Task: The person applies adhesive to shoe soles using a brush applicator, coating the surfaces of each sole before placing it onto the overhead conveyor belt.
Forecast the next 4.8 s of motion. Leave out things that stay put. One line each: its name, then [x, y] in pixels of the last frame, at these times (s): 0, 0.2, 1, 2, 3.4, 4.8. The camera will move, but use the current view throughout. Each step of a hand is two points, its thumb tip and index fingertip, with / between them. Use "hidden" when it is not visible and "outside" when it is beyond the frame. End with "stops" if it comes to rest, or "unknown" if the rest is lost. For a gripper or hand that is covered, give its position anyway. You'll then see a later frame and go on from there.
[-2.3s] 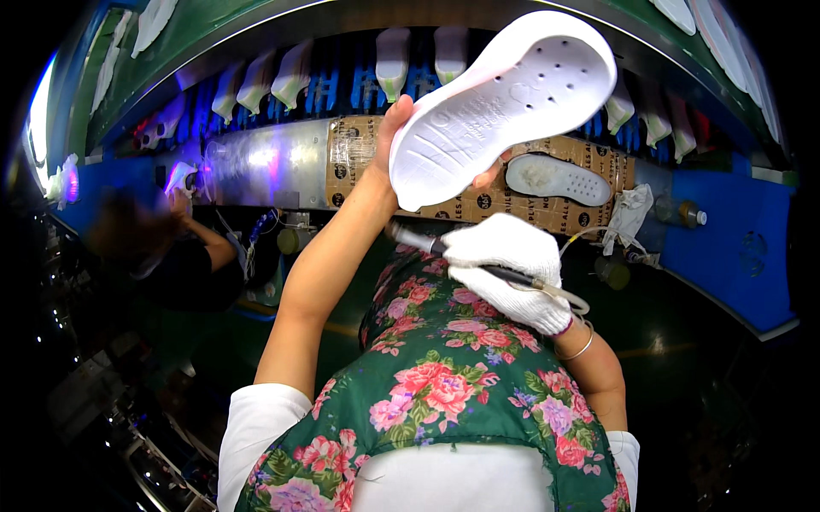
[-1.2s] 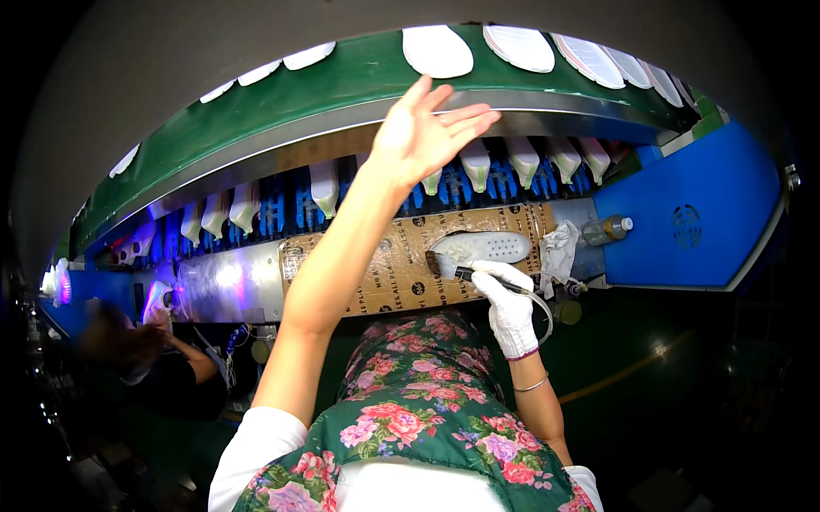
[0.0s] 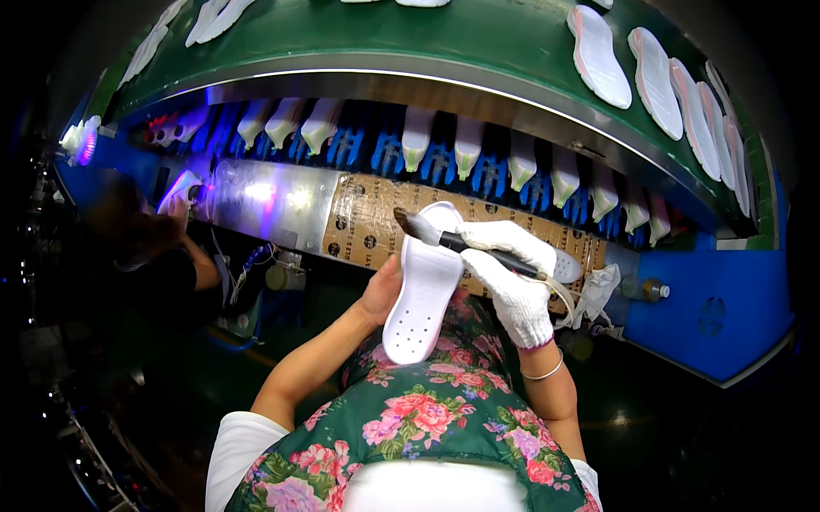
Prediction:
black-handled glue brush with tube: [469, 247] [462, 243] [417, 253] [396, 286] [422, 286] [484, 228]
white perforated shoe sole: [424, 284] [418, 266] [417, 250] [358, 195] [447, 234] [441, 223]
left hand: [395, 241]/[446, 252] [376, 231]/[453, 256] [368, 221]/[436, 213] [306, 197]/[395, 196] [457, 192]/[460, 221] [414, 174]/[469, 210]
right hand: [464, 259]/[467, 237] [461, 252]/[465, 232] [426, 269]/[418, 257] [400, 301]/[386, 291] [420, 306]/[412, 294] [494, 234]/[495, 215]

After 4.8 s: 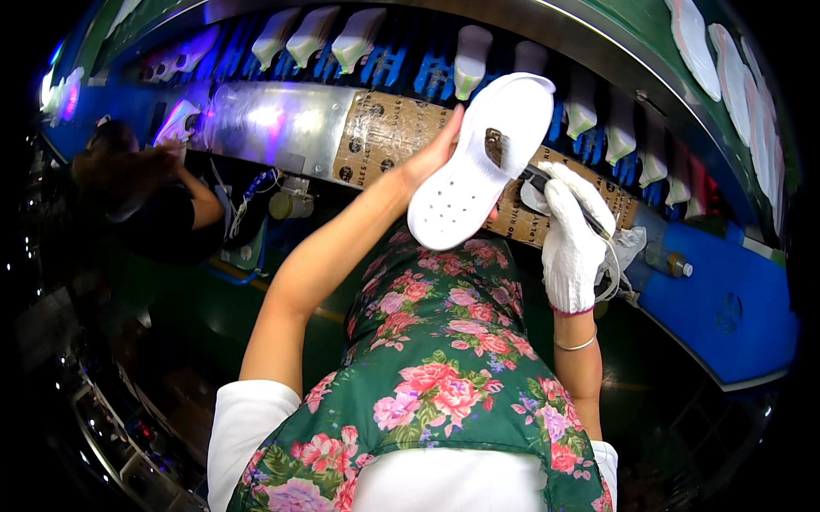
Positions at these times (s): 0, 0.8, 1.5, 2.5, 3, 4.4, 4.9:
black-handled glue brush with tube: [538, 179] [534, 221] [499, 183] [495, 205] [521, 204] [497, 237] [535, 215]
white perforated shoe sole: [482, 164] [491, 162] [487, 160] [490, 131] [482, 121] [568, 152] [517, 156]
left hand: [456, 106]/[514, 154] [408, 156]/[482, 138] [430, 170]/[502, 163] [415, 136]/[507, 132] [408, 112]/[502, 110] [460, 79]/[552, 131] [448, 114]/[520, 141]
right hand: [548, 188]/[551, 167] [525, 232]/[536, 211] [494, 203]/[502, 173] [497, 212]/[506, 193] [504, 224]/[510, 205] [481, 257]/[488, 241] [533, 223]/[539, 207]

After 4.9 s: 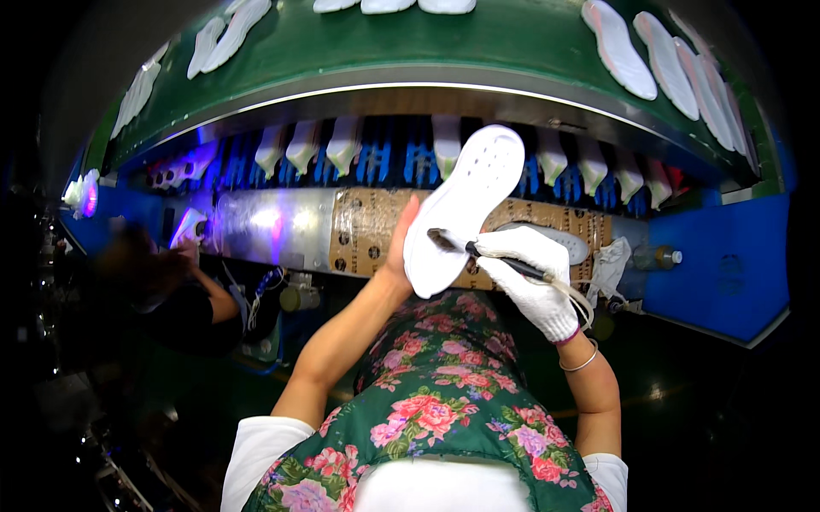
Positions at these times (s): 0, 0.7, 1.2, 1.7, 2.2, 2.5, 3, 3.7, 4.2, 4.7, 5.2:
black-handled glue brush with tube: [487, 253] [547, 272] [513, 265] [530, 239] [443, 246] [426, 236] [403, 238] [379, 275] [375, 280] [380, 295] [387, 289]
white perforated shoe sole: [459, 210] [536, 53] [550, 26] stops
white perforated shoe sole: hidden hidden hidden [310, 204] [421, 285] [409, 251] [404, 257] [364, 226] [333, 200] [336, 197] [383, 201]
left hand: [402, 192]/[471, 197] [488, 30]/[552, 49] [429, 15]/[412, 0] [236, 165]/[249, 143] [370, 257]/[448, 264] [349, 234]/[437, 223] [348, 238]/[422, 218] [311, 221]/[386, 195] [284, 214]/[366, 200] [283, 200]/[363, 180] [325, 175]/[411, 193]
right hand: [487, 261]/[487, 246] [552, 273]/[555, 259] [519, 264]/[518, 251] [543, 241]/[537, 225] [445, 256]/[446, 234] [429, 247]/[429, 229] [407, 245]/[403, 230] [388, 286]/[373, 269] [381, 295]/[360, 284] [383, 300]/[373, 289] [391, 308]/[373, 296]

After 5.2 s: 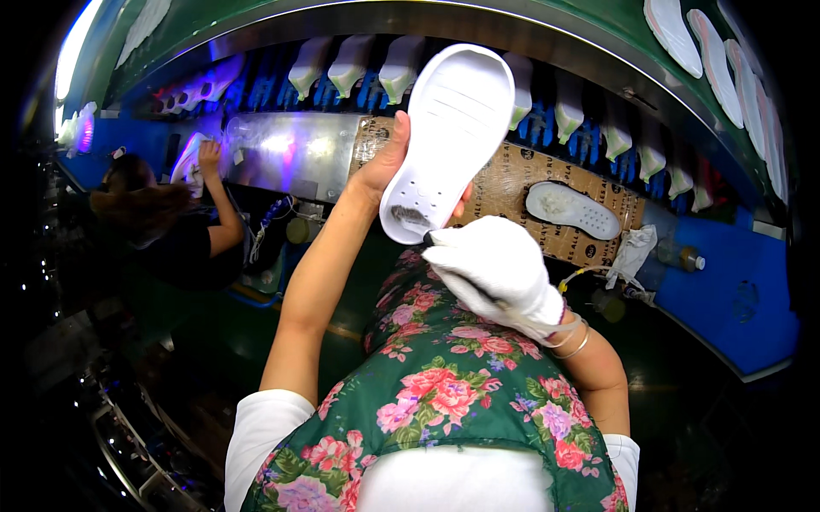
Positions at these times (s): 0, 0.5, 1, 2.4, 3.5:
black-handled glue brush with tube: [446, 251] [440, 255] [506, 194] [469, 178] [444, 202]
white perforated shoe sole: [445, 145] [464, 178] [447, 165] [460, 185] [454, 157]
left hand: [379, 105]/[475, 142] [465, 124]/[492, 147] [406, 126]/[477, 137] [411, 191]/[484, 176] [408, 169]/[489, 152]
right hand: [444, 271]/[432, 259] [440, 263]/[430, 252] [507, 200]/[508, 181] [468, 216]/[462, 177] [453, 211]/[455, 191]

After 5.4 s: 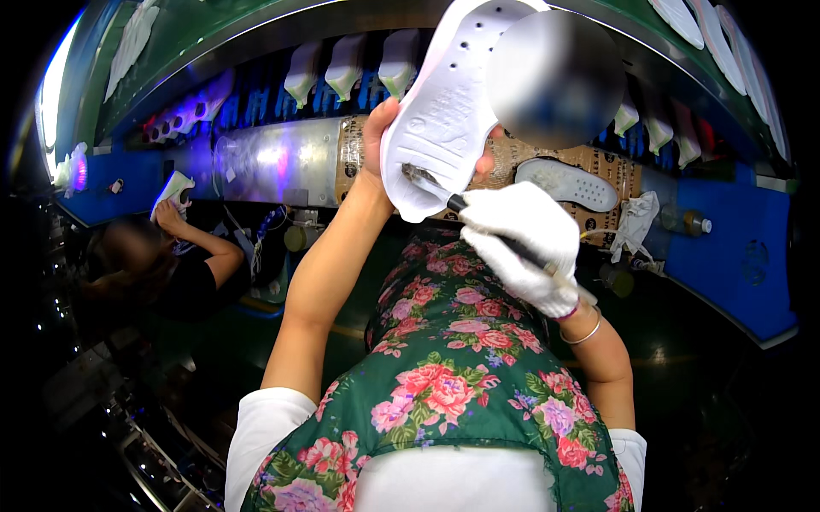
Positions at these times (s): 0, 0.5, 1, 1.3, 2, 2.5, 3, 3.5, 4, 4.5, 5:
black-handled glue brush with tube: [477, 218] [458, 255] [469, 242] [548, 166] [564, 220] [546, 216] [552, 193] [449, 194] [462, 179] [440, 203] [463, 170]
white perforated shoe sole: [448, 105] [489, 115] [469, 110] [482, 160] outside outside stops
white perforated shoe sole: hidden hidden hidden hidden hidden hidden outside [433, 231] [429, 193] [437, 199] [415, 172]
left hand: [372, 89]/[485, 89] [379, 87]/[503, 110] [387, 86]/[495, 103] [423, 123]/[494, 137] outside outside [277, 22]/[260, 7] [390, 176]/[429, 169] [361, 172]/[457, 157] [374, 176]/[450, 149] [336, 155]/[430, 120]
right hand: [472, 239]/[467, 221] [455, 271]/[450, 255] [468, 250]/[466, 227] [533, 182]/[536, 162] [566, 223]/[570, 208] [550, 214]/[551, 201] [566, 196]/[559, 179] [459, 203]/[455, 179] [460, 192]/[461, 168] [440, 209]/[435, 194] [457, 190]/[454, 173]

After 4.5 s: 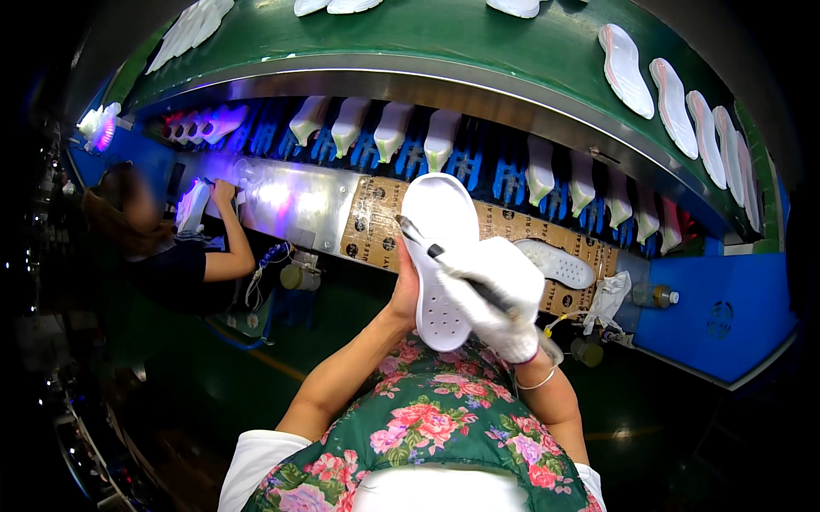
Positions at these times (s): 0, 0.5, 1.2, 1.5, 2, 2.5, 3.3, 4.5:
black-handled glue brush with tube: [454, 265] [475, 241] [441, 272] [442, 271] [435, 284] [431, 298] [452, 285] [493, 263]
white perforated shoe sole: [442, 262] [429, 236] [390, 197] [391, 186] [433, 185] [469, 231] [464, 245] [457, 231]
left hand: [393, 233]/[459, 221] [365, 207]/[448, 194] [340, 189]/[432, 196] [337, 178]/[426, 183] [378, 150]/[463, 174] [470, 183]/[481, 215] [496, 222]/[478, 227] [397, 196]/[456, 193]
right hand: [452, 270]/[452, 257] [467, 257]/[469, 243] [433, 292]/[429, 276] [436, 291]/[432, 276] [432, 298]/[422, 281] [430, 316]/[421, 300] [449, 300]/[447, 284] [487, 273]/[493, 255]

